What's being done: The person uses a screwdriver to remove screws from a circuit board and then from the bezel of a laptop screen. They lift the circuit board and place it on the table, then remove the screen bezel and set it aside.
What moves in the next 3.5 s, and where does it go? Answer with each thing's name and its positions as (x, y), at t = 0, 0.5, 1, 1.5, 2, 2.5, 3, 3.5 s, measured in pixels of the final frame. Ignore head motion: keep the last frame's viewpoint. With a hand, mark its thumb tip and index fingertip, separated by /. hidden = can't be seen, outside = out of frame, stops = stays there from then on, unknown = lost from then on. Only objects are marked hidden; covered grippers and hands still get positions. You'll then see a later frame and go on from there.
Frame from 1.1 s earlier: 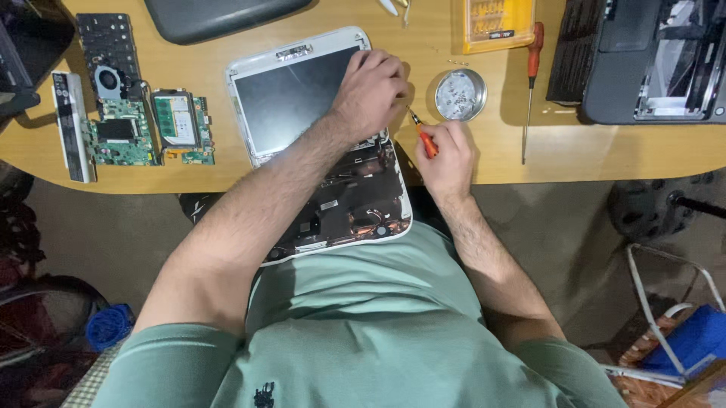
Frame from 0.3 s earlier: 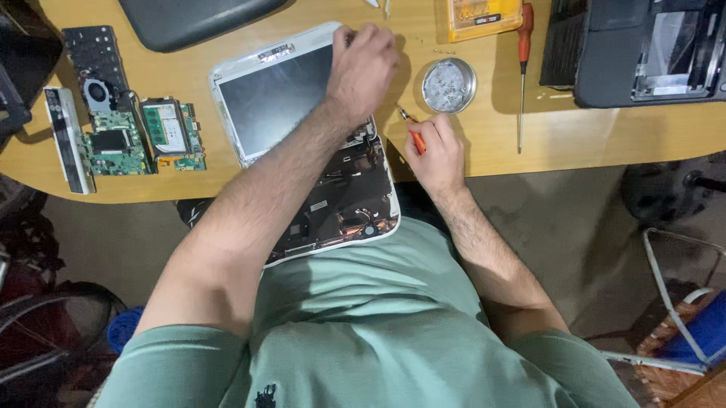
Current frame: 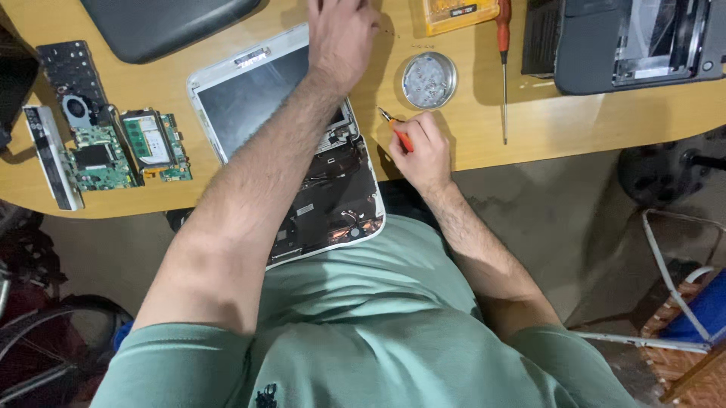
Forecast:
small orange-handled screwdriver: (400, 134) (399, 134) (398, 135) (384, 139) hidden hidden hidden (379, 142)
small thin wire piece: (385, 31) (383, 32) (369, 13) outside outside stops
left hand: (376, 25)/(376, 24) (372, 23)/(373, 29) (346, 37)/(346, 22) (212, 182)/(213, 180) (224, 173)/(223, 157) (242, 184)/(228, 162) (240, 149)/(220, 136) (218, 149)/(207, 134)
right hand: (398, 131)/(397, 128) (399, 131)/(397, 128) (398, 133)/(393, 125) (383, 132)/(379, 131) (360, 130)/(354, 121) (339, 136)/(347, 107) (339, 117)/(351, 90) (338, 102)/(340, 80)

